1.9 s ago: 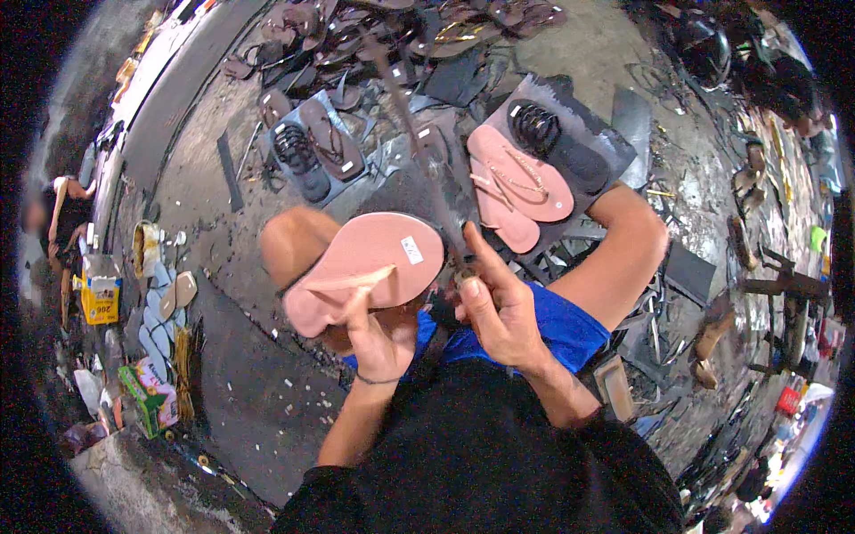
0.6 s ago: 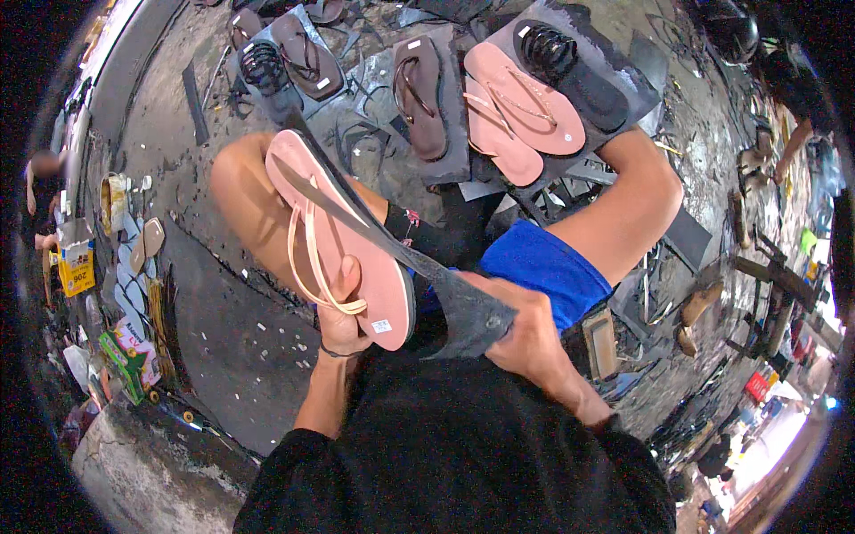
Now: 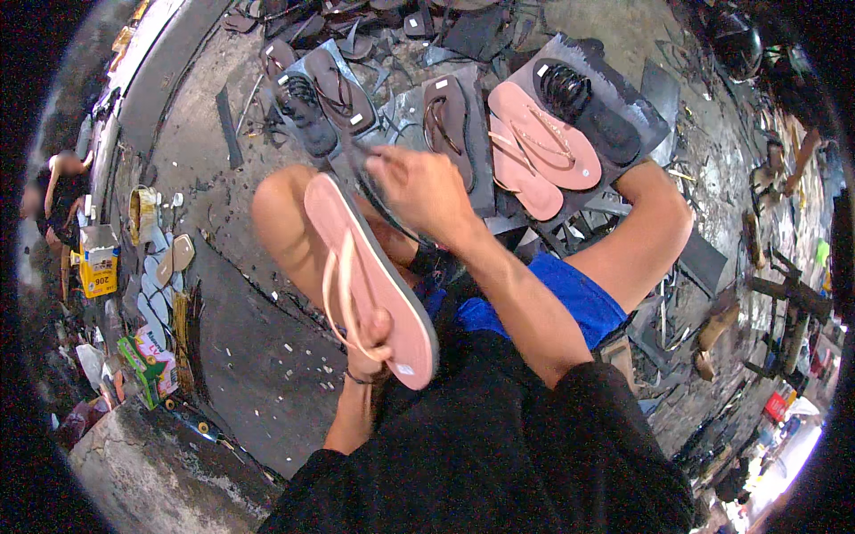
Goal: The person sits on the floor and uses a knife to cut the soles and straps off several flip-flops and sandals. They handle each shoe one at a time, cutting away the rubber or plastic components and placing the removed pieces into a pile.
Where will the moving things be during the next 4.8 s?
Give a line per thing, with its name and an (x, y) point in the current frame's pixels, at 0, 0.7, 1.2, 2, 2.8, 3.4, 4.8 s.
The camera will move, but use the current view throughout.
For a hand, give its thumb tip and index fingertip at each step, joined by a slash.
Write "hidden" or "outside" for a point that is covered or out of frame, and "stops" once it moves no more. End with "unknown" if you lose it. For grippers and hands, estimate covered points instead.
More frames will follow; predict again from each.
long knife with wooden handle: (363, 158) (402, 273) (387, 281) (390, 125) (483, 221) (416, 278) (443, 146)
pink flip-flop: (371, 280) (336, 347) (348, 328) (342, 244) (362, 229) (359, 244) (392, 285)
left hand: (386, 328)/(377, 294) (289, 250)/(317, 230) (355, 289)/(364, 248) (388, 301)/(404, 275) (384, 233)/(400, 214) (364, 257)/(378, 230) (380, 293)/(374, 268)
right hand: (382, 167)/(386, 156) (498, 322)/(497, 289) (507, 327)/(504, 283) (482, 251)/(459, 195) (518, 293)/(520, 263) (483, 326)/(484, 301) (440, 208)/(444, 189)

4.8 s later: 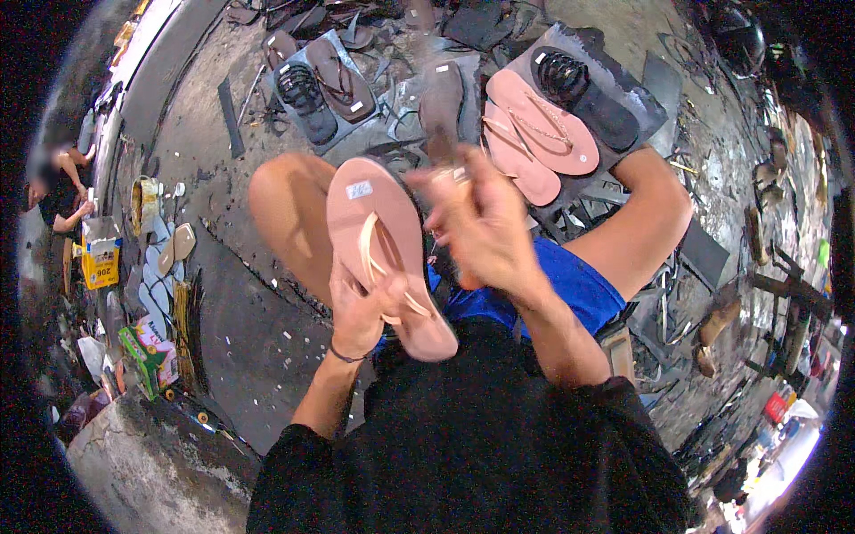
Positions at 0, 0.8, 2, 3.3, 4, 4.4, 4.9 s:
long knife with wooden handle: (441, 127) (348, 242) (364, 204) (545, 100) (442, 95) (516, 200) (393, 260)
pink flip-flop: (383, 256) (369, 266) (371, 312) outside outside hidden hidden
brown flip-flop on black rubber backing: (442, 104) (442, 104) (442, 104) (500, 117) (464, 264) (331, 254) (358, 313)
left hand: (376, 274)/(371, 250) (325, 231)/(356, 231) (317, 224)/(332, 213) (466, 183)/(424, 143) (461, 223)/(449, 185) (299, 185)/(306, 159) (314, 249)/(327, 224)
right hand: (437, 187)/(441, 170) (432, 280)/(428, 245) (432, 246)/(433, 222) (516, 133)/(531, 122) (476, 213)/(503, 190) (535, 255)/(547, 217) (477, 308)/(481, 276)

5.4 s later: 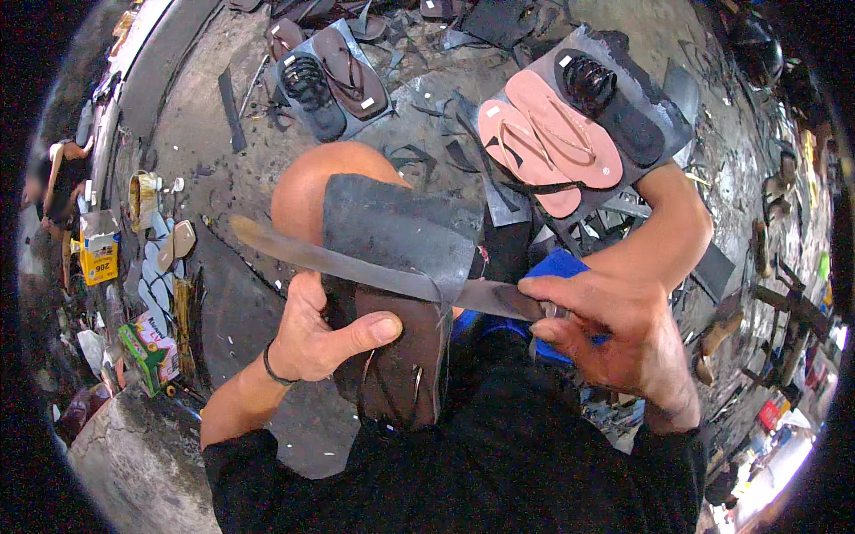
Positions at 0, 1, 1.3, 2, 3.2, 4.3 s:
long knife with wooden handle: (407, 283) (492, 228) (481, 224) (493, 127) (367, 226) (399, 193)
brown flip-flop on black rubber backing: (398, 340) (381, 174) (399, 221) (395, 182) (366, 231) (390, 275)
long black rubber offcut strip: hidden hidden hidden (438, 141) (391, 190) (551, 226)
left hand: (397, 324)/(398, 260) (383, 158)/(409, 138) (408, 217)/(424, 194) (433, 197)/(443, 190) (351, 250)/(392, 254) (304, 224)/(326, 191)
right hand: (539, 335)/(536, 287) (531, 307)/(559, 265) (546, 326)/(558, 298) (498, 267)/(525, 235) (437, 273)/(444, 248) (457, 295)/(468, 268)

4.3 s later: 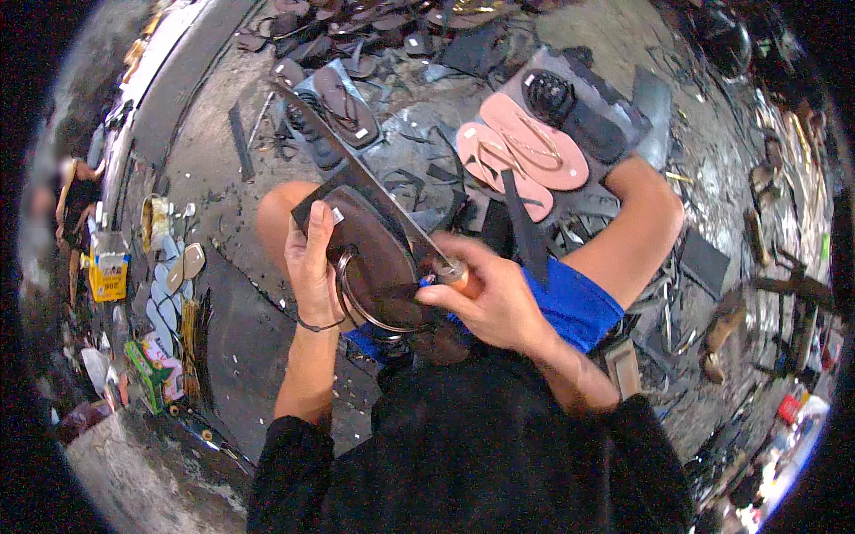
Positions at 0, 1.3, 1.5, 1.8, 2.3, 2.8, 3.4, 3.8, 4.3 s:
long knife with wooden handle: (385, 198) (465, 192) (413, 286) (421, 317) (341, 301) (469, 206) (407, 259) (394, 265) (387, 184)
brown flip-flop on black rubber backing: (381, 274) (347, 272) (338, 308) (371, 343) (397, 360) (372, 229) (375, 267) stops
left hand: (306, 221)/(325, 197) (317, 222)/(331, 192) (323, 265)/(332, 230) (375, 317)/(377, 273) (427, 358)/(429, 309) (365, 228)/(380, 203) (371, 269)/(397, 257) (351, 280)/(385, 275) (356, 291)/(384, 287)
right hand: (437, 283)/(447, 262) (497, 249)/(494, 226) (515, 330)/(513, 300) (537, 342)/(528, 307) (457, 303)/(422, 258) (485, 272)/(489, 208) (478, 307)/(466, 278) (457, 307)/(456, 284) (395, 192)/(400, 180)

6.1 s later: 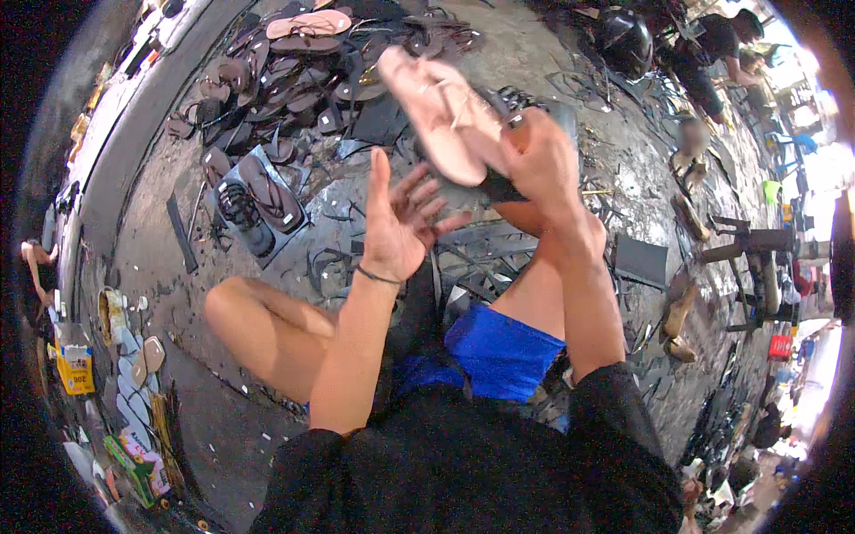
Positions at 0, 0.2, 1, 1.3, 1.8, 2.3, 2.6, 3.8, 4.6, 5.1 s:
long knife with wooden handle: (505, 117) (477, 131) (424, 222) (420, 212) (434, 233) hidden hidden (451, 168) (293, 271) (319, 199)
pink flip-flop: (430, 123) (408, 170) (377, 185) (381, 185) (392, 191) (404, 194) (400, 194) (307, 255) (303, 308) (337, 342)
pink flip-flop: (468, 113) (455, 158) (440, 173) (442, 170) (451, 175) (460, 176) (458, 178) (435, 190) stops
black strappy sandal on rubber sheet: (524, 109) (515, 143) (495, 171) (495, 167) (502, 166) (508, 168) (506, 169) (477, 172) stops
left hand: (378, 168)/(431, 173) (421, 174)/(431, 183) (389, 188)/(400, 193) (392, 188)/(402, 191) (405, 194)/(419, 196) (421, 196)/(431, 199) (417, 197)/(428, 199) (316, 272)/(336, 274) (307, 326)/(335, 330) (281, 292)/(286, 274)
right hand: (510, 134)/(519, 126) (480, 167)/(493, 144) (438, 293)/(453, 284) (435, 271)/(448, 258) (433, 257)/(445, 244) (425, 242)/(429, 238) (421, 223)/(427, 222) (424, 242)/(417, 211) (359, 302)/(347, 272) (345, 280)/(359, 269)

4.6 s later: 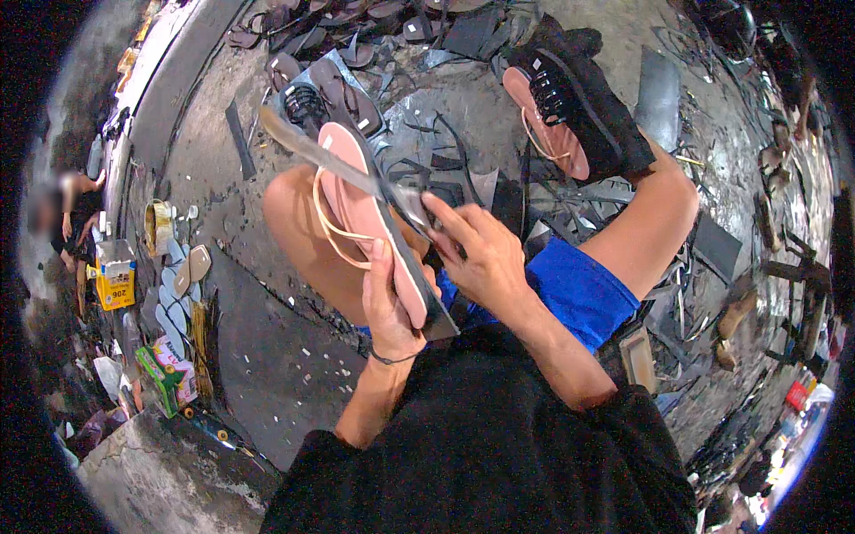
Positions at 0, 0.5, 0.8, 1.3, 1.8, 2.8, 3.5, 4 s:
long knife with wooden handle: (367, 184) (411, 105) (421, 209) (375, 245) (347, 195) (555, 39) (526, 206) (480, 219)
pink flip-flop: (371, 227) (407, 271) (352, 281) (374, 309) (384, 305) (432, 109) (423, 141) (420, 234)
left hand: (376, 249)/(407, 257) (352, 207)/(360, 187) (283, 189)/(296, 169) (322, 230)/(321, 197) (373, 239)/(369, 200) (452, 168)/(460, 143) (422, 153)/(437, 132) (423, 254)/(437, 233)
right hand: (439, 228)/(432, 192) (433, 200)/(448, 190) (515, 274)/(513, 247) (468, 300)/(468, 266) (436, 214)/(431, 188) (563, 93)/(572, 59) (560, 294)/(573, 266) (543, 298)/(548, 281)

